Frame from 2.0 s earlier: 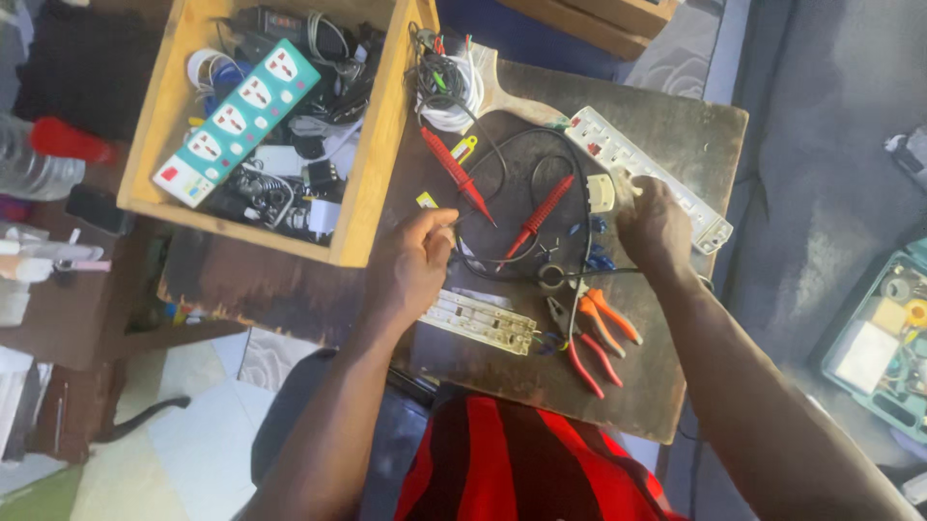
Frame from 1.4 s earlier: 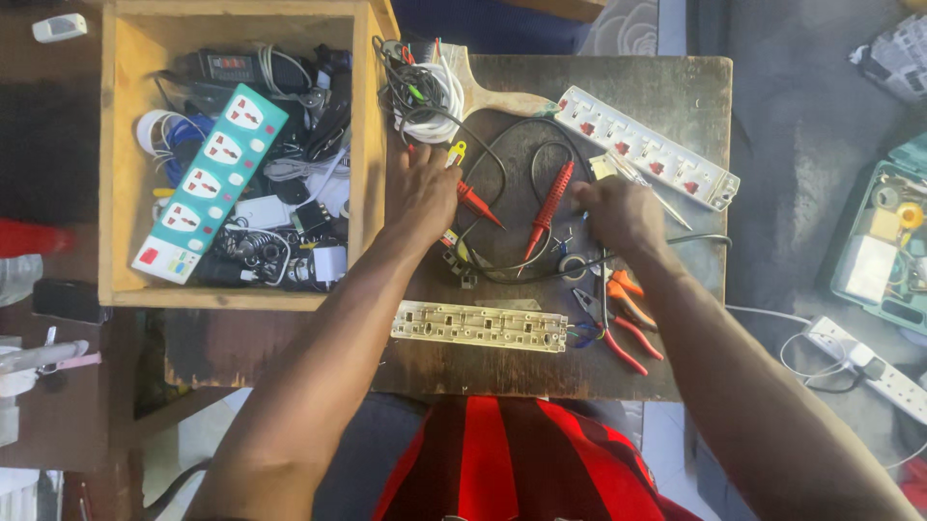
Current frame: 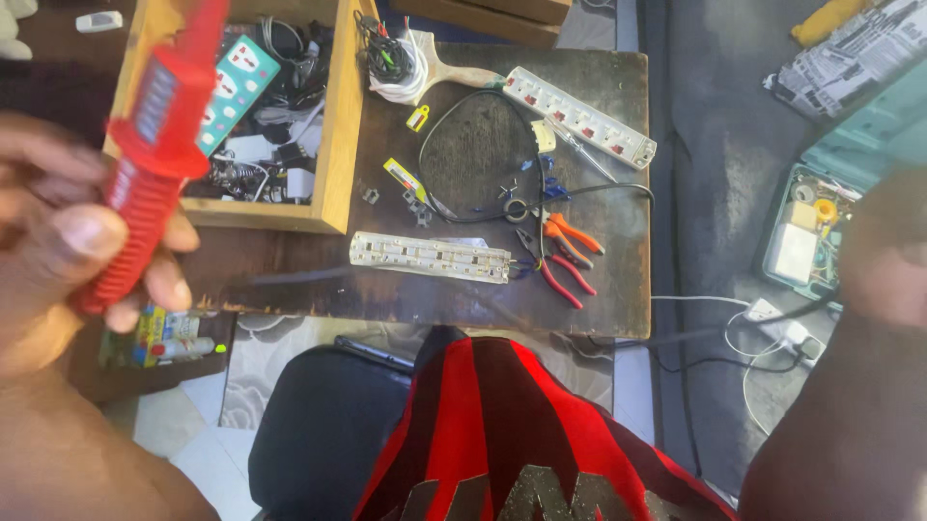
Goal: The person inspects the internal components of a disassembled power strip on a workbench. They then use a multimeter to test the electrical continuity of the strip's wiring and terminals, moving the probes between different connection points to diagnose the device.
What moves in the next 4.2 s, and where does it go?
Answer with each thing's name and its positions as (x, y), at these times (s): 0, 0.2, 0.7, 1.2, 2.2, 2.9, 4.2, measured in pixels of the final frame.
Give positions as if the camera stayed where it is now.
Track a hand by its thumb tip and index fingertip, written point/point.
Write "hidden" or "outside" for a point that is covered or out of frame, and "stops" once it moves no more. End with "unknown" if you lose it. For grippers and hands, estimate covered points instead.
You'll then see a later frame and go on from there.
red test probe with indicator window: (156, 152) (407, 299) (460, 357) (453, 361) (370, 327) (469, 313) (473, 303)
red test probe with long thin tip: hidden (744, 275) (579, 288) (527, 320) (577, 291) (627, 216) (607, 228)
left hand: (113, 210)/(116, 155) (356, 346)/(358, 321) (448, 383)/(446, 361) (456, 363)/(441, 325) (355, 331)/(374, 316) (470, 312)/(463, 299) (470, 302)/(466, 292)
right hand: outside (795, 272)/(759, 267) (577, 286)/(563, 273) (504, 329)/(503, 309) (561, 298)/(562, 287) (633, 216)/(623, 208) (627, 216)/(612, 214)

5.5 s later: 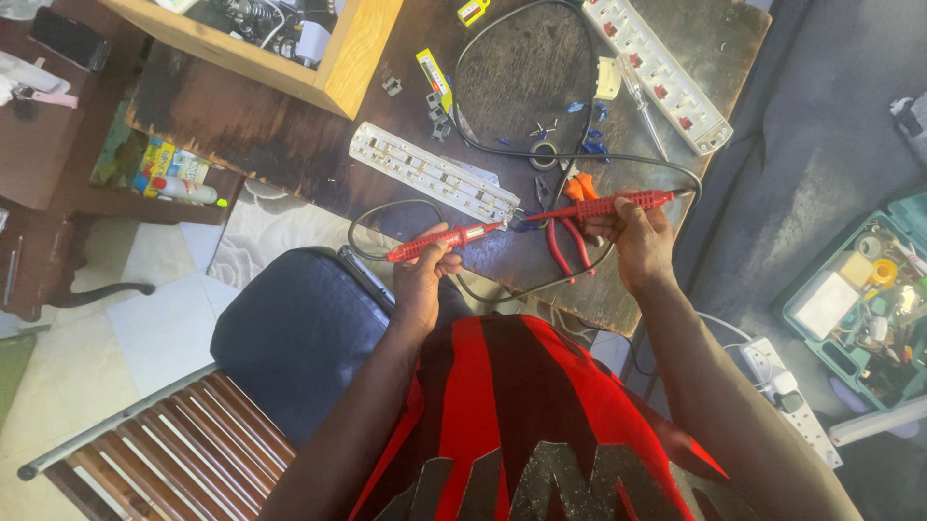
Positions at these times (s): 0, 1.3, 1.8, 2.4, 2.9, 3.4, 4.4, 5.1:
red test probe with long thin tip: (608, 205) (592, 198) (590, 197) (592, 193) (590, 193) (591, 192) (633, 206) (598, 196)
right hand: (625, 202)/(616, 195) (602, 194)/(595, 193) (599, 192)/(591, 192) (604, 191)/(596, 190) (599, 188)/(590, 188) (603, 189)/(597, 187) (654, 201)/(648, 198) (610, 191)/(603, 190)

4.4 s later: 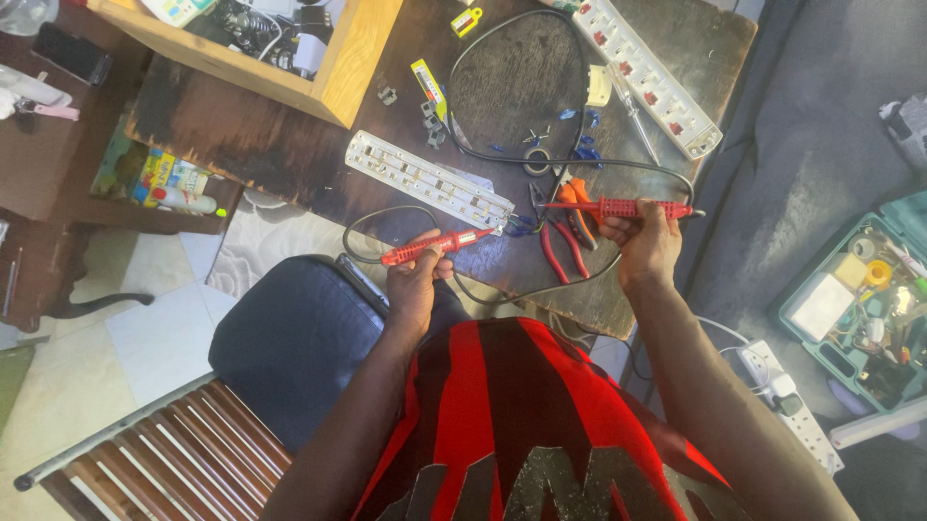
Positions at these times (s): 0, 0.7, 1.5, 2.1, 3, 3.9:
red test probe with long thin tip: (626, 208) (590, 199) (588, 197) (583, 199) (624, 215) (620, 220)
right hand: (646, 203)/(640, 201) (602, 195)/(595, 193) (597, 191)/(593, 190) (594, 195)/(591, 194) (643, 205)/(634, 202) (639, 210)/(630, 208)

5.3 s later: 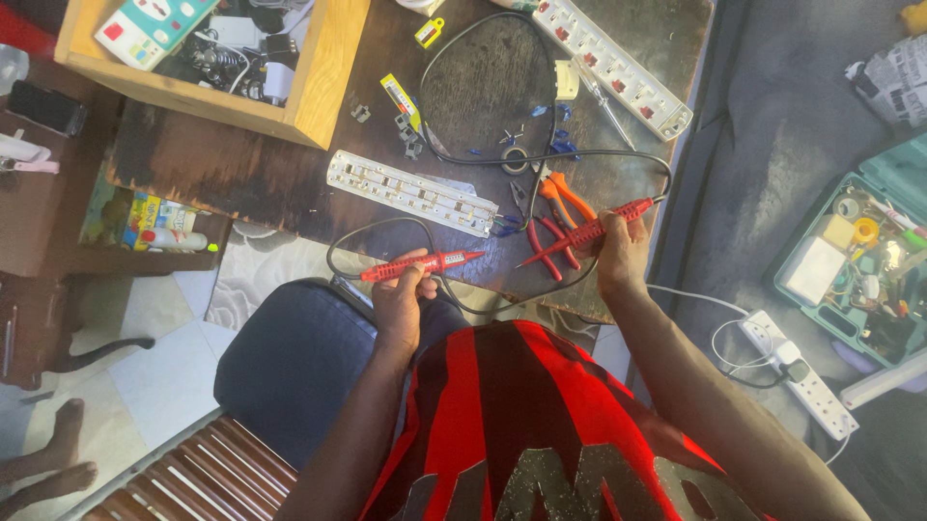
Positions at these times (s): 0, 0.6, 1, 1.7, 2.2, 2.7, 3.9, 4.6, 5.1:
red test probe with long thin tip: (594, 230) (595, 231) (594, 231) (593, 230) (594, 230) (594, 231) (590, 210) (566, 196) (563, 194)
right hand: (609, 215)/(599, 219) (609, 215)/(601, 217) (609, 217)/(599, 221) (610, 217)/(598, 221) (611, 217)/(601, 220) (612, 217)/(605, 218) (606, 197)/(599, 200) (577, 189)/(572, 190) (574, 186)/(571, 188)

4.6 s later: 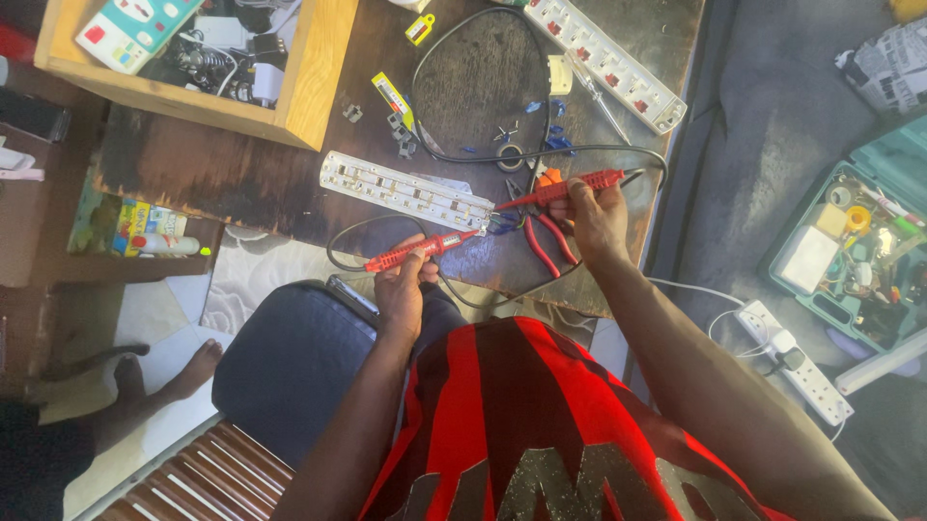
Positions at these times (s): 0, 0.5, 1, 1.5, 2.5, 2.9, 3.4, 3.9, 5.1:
red test probe with indicator window: (417, 252) (416, 249) (419, 254) (465, 270) outside (868, 519) (902, 491) outside outside
red test probe with long thin tip: (565, 188) (562, 186) (576, 186) (644, 232) (822, 496) outside (884, 517) (889, 493) (911, 468)
left hand: (420, 250)/(422, 237) (418, 250)/(422, 237) (420, 254)/(423, 240) (461, 271)/(475, 257) outside/(796, 512) outside/(875, 506) (913, 504)/(907, 479) outside outside
right hand: (576, 180)/(572, 182) (573, 178)/(571, 180) (591, 178)/(582, 180) (671, 225)/(656, 223) (858, 505)/(838, 490) outside outside/(897, 514) (926, 488)/(903, 486) outside/(919, 457)

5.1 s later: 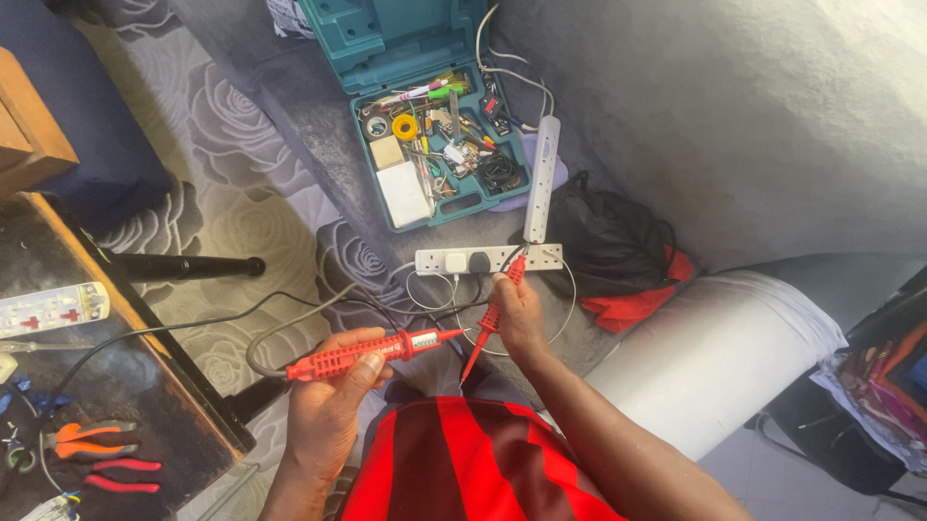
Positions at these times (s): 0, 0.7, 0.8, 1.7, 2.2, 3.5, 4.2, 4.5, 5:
red test probe with indicator window: (369, 353) (365, 357) (364, 356) (396, 335) (364, 368) (386, 292) (369, 263) (392, 230) (382, 218)
red test probe with long thin tip: (497, 308) (493, 311) (492, 308) (420, 298) (392, 331) (408, 263) (387, 233) (401, 204) (388, 201)
coiled black cable: (500, 172) (500, 172) (500, 172) (500, 172) (500, 172) (487, 168) (450, 165) (449, 174) hidden
left hand: (374, 359)/(379, 336) (370, 362)/(374, 340) (371, 363)/(373, 340) (418, 329)/(409, 330) (389, 361)/(386, 367) (401, 281)/(407, 284) (383, 240)/(375, 224) (409, 209)/(406, 198) (394, 202)/(388, 191)
right hand: (500, 278)/(496, 293) (497, 277)/(492, 290) (497, 276)/(492, 290) (416, 302)/(412, 293) (400, 312)/(389, 311) (494, 183)/(496, 164) (458, 173)/(461, 162) (444, 180)/(450, 161) (451, 182)/(452, 177)

